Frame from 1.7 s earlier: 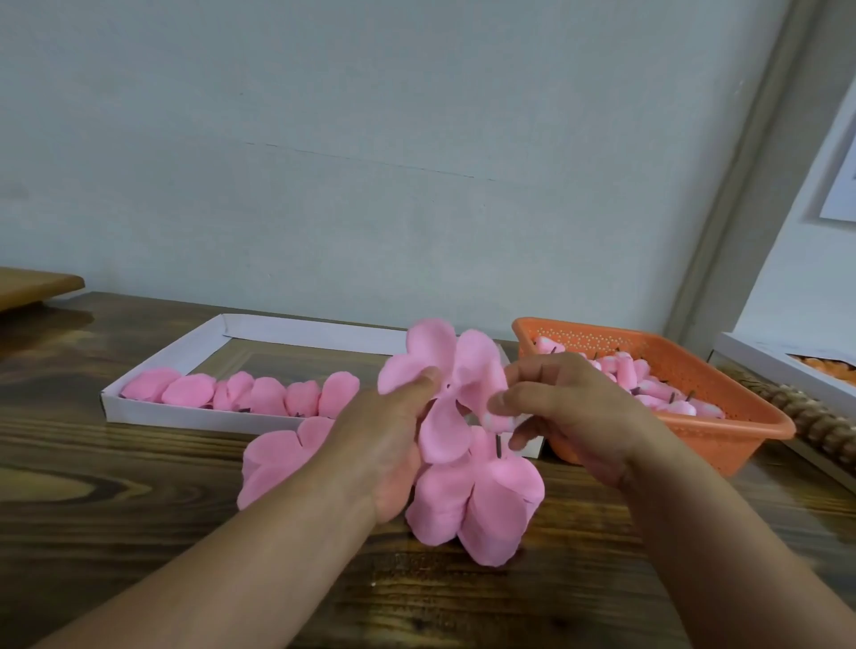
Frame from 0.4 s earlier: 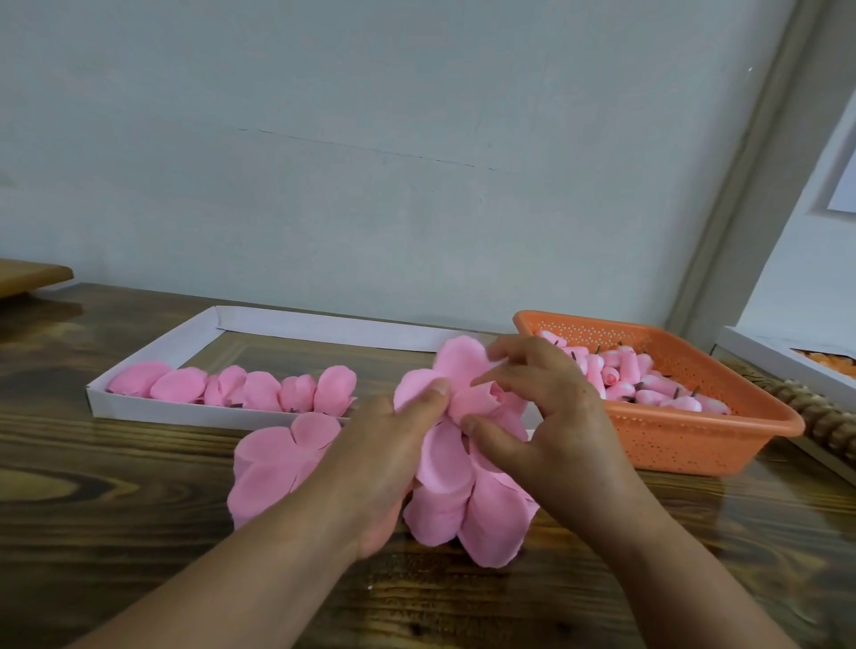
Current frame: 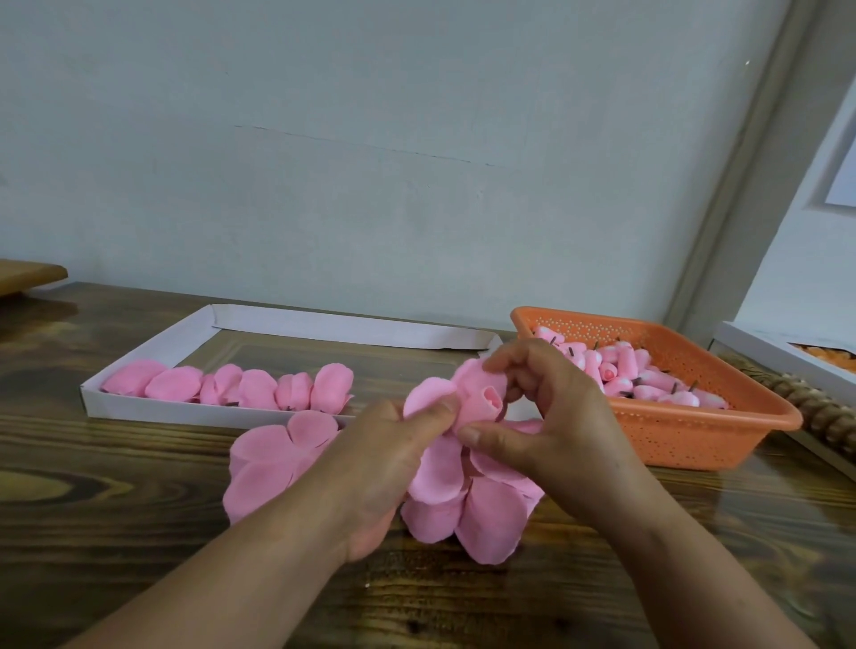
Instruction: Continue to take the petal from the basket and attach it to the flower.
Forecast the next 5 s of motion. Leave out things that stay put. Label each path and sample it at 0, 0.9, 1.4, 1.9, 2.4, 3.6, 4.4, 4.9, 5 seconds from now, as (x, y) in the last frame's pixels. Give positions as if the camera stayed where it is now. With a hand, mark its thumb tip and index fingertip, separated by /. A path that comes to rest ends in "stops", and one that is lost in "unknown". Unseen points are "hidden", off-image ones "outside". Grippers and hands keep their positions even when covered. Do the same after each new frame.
pink artificial flower: (461, 408) (453, 404) (456, 407) (457, 409) (458, 412) (456, 437) (462, 434) stops
left hand: (457, 400)/(480, 423) (438, 391)/(461, 408) (449, 402)/(466, 388) (454, 404)/(461, 397) (445, 407)/(461, 400) (431, 363)/(485, 418) (465, 445)/(474, 424) (461, 435)/(472, 417) (461, 437)/(473, 418)
right hand: (455, 435)/(477, 371) (447, 415)/(455, 400) (448, 421)/(453, 386) (452, 414)/(454, 392) (460, 410)/(460, 390) (452, 427)/(455, 418) (456, 424)/(456, 407) (483, 429)/(472, 419) (485, 427)/(463, 405)

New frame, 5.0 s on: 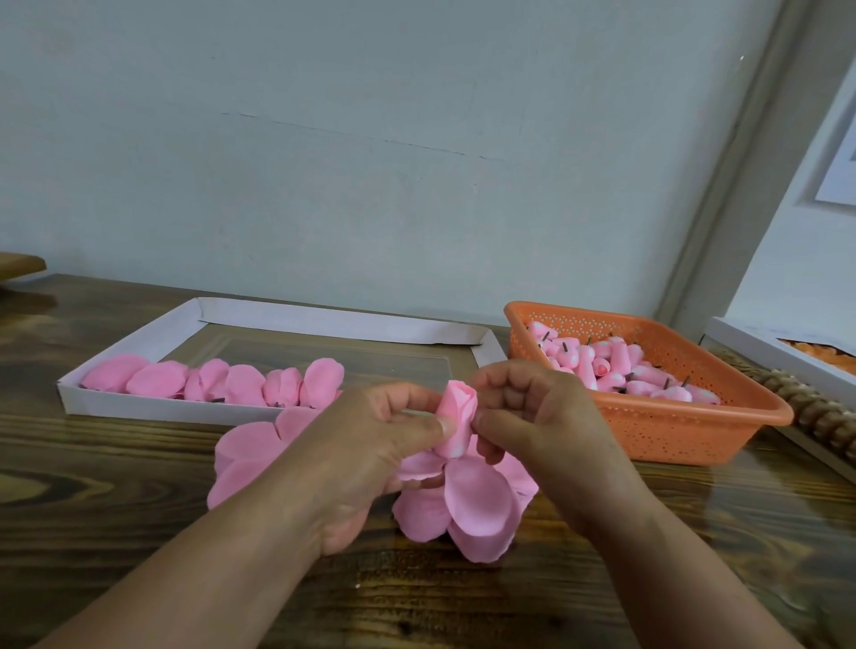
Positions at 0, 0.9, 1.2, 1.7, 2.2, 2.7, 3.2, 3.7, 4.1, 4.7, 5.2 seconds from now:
pink artificial flower: (456, 426) (452, 431) (464, 414) (439, 442) (466, 405) (456, 411) (430, 421) (457, 412) (459, 420) (456, 423) (467, 435)
left hand: (455, 433)/(466, 414) (456, 424)/(467, 414) (455, 414)/(478, 423) (432, 417)/(465, 438) (474, 364)/(477, 403) (421, 391)/(454, 402) (411, 373)/(440, 391) (414, 395)/(465, 390) (448, 407)/(482, 393) (449, 416)/(476, 406) (467, 424)/(495, 431)
right hand: (479, 423)/(456, 401) (454, 408)/(453, 414) (485, 388)/(478, 393) (451, 429)/(438, 440) (481, 380)/(478, 384) (473, 376)/(469, 385) (438, 405)/(434, 418) (465, 385)/(463, 402) (459, 392)/(460, 404) (478, 437)/(457, 408) (479, 433)/(462, 397)

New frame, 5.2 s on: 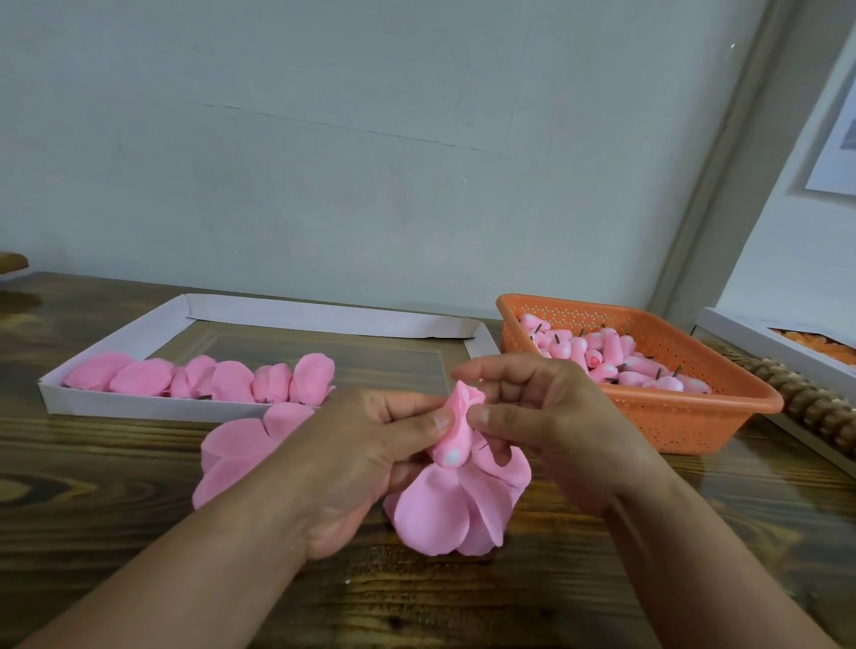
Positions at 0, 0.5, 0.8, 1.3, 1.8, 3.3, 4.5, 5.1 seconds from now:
pink artificial flower: (456, 428) (455, 430) (450, 430) (451, 441) (451, 434) (436, 415) (453, 427) (458, 436)
left hand: (456, 417)/(484, 423) (461, 423)/(477, 426) (458, 447)/(474, 448) (471, 443)/(483, 445) (463, 441)/(475, 435) (450, 416)/(471, 416) (444, 405)/(475, 421) (450, 416)/(453, 425)
right hand: (468, 426)/(451, 389) (464, 417)/(464, 414) (456, 413)/(461, 416) (443, 408)/(452, 420) (447, 378)/(455, 433) (433, 421)/(449, 427) (449, 401)/(447, 360) (453, 404)/(458, 408)

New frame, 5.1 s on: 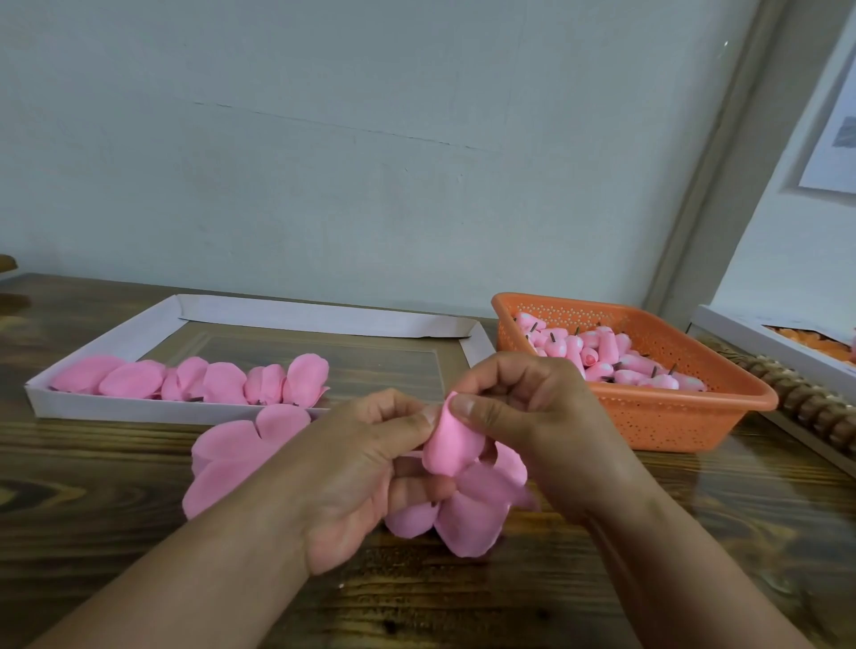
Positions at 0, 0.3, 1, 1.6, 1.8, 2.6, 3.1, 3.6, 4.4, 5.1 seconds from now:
pink artificial flower: (452, 438) (456, 428) (447, 381) (439, 380) (443, 384) (458, 393) (472, 422) (462, 424) (439, 371) (444, 374)
left hand: (444, 417)/(448, 426) (448, 415)/(450, 420) (425, 384)/(458, 373) (427, 391)/(444, 381) (430, 396)/(445, 389) (451, 412)/(444, 394) (452, 423)/(473, 413) (445, 405)/(464, 407) (420, 370)/(454, 365) (420, 372)/(457, 370)
right hand: (447, 405)/(452, 409) (457, 385)/(460, 398) (438, 425)/(459, 383) (448, 409)/(446, 375) (449, 397)/(452, 388) (457, 385)/(478, 405) (467, 406)/(457, 379) (450, 401)/(452, 393) (478, 385)/(471, 344) (440, 406)/(440, 351)

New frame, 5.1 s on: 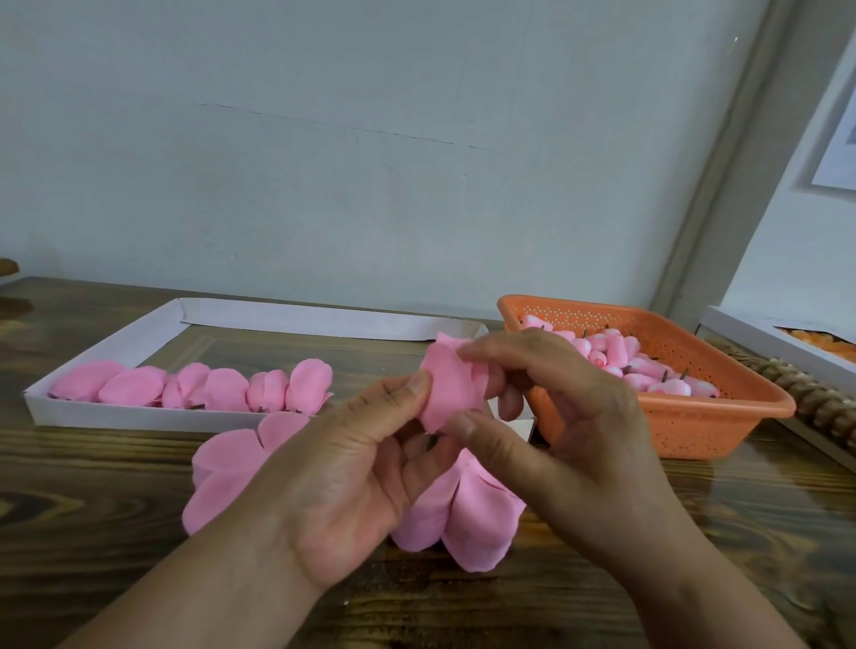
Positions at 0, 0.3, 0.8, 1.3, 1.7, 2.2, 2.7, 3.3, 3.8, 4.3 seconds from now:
pink artificial flower: (452, 384) (442, 388) (444, 390) (447, 403) (447, 406) (454, 409) (452, 402) (452, 385) (447, 396) (441, 396)
left hand: (427, 382)/(465, 379) (433, 381)/(471, 386) (435, 382)/(471, 389) (449, 389)/(482, 389) (455, 394)/(482, 395) (453, 398)/(486, 410) (439, 394)/(468, 407) (433, 381)/(469, 378) (432, 387)/(467, 383) (431, 383)/(431, 378)
right hand: (449, 419)/(449, 362) (455, 431)/(447, 338) (472, 428)/(457, 366) (464, 440)/(445, 392) (464, 449)/(446, 424) (464, 458)/(461, 417) (453, 401)/(488, 447) (465, 389)/(473, 429) (451, 377)/(458, 434) (444, 388)/(445, 436)

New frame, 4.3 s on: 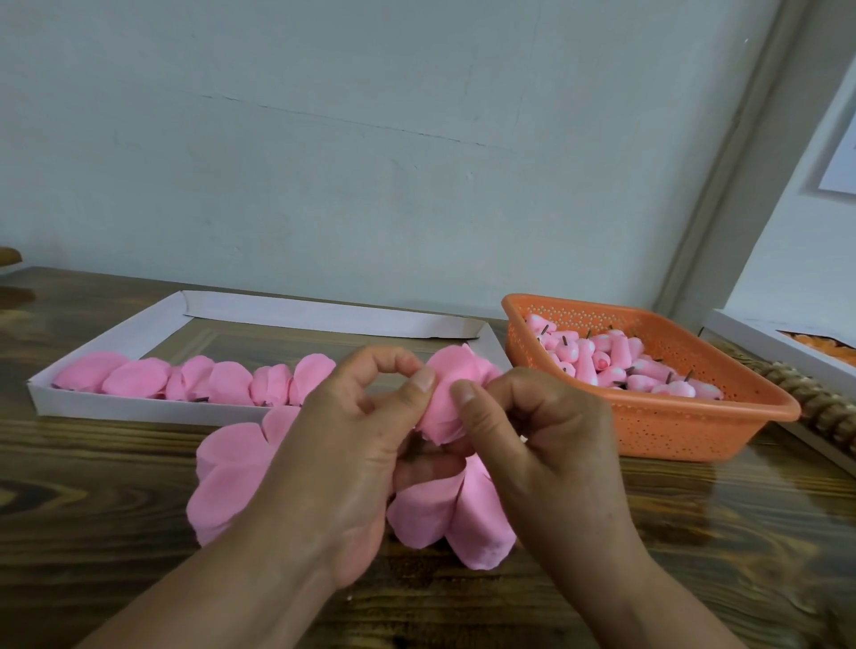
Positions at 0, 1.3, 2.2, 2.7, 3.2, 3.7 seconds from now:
pink artificial flower: (451, 392) (474, 375) (478, 378) (474, 386) (460, 385) (473, 382)
left hand: (441, 379)/(440, 375) (468, 404)/(488, 374) (487, 419)/(488, 369) (500, 408)/(492, 372) (481, 398)/(478, 369) (465, 397)/(496, 375)
right hand: (454, 385)/(454, 433) (482, 384)/(484, 423) (488, 403)/(488, 405) (489, 409)/(499, 423) (452, 382)/(473, 415) (461, 381)/(470, 398)

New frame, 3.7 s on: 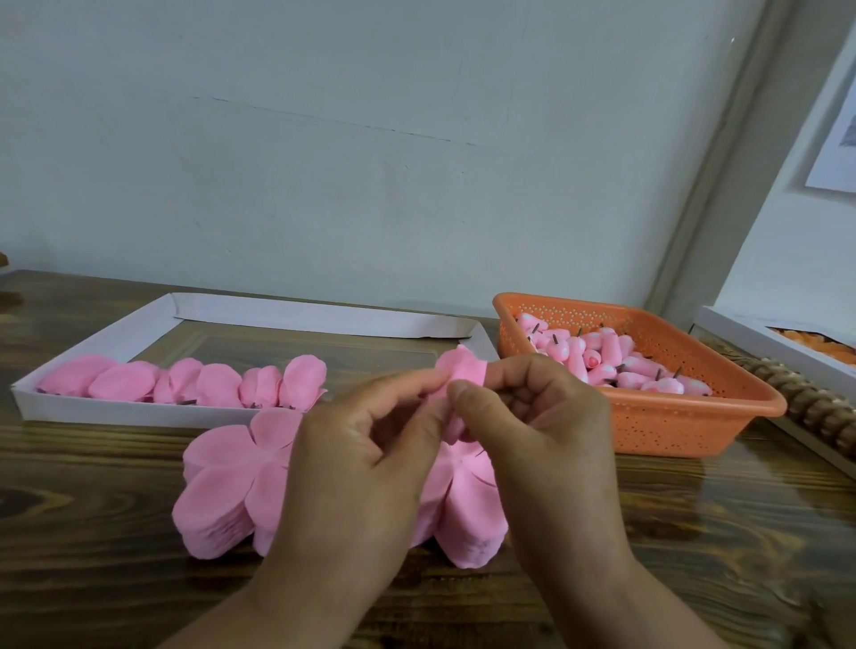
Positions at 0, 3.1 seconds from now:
pink artificial flower: (457, 381) (365, 388)
right hand: (446, 381)/(454, 397) (349, 482)/(344, 422)

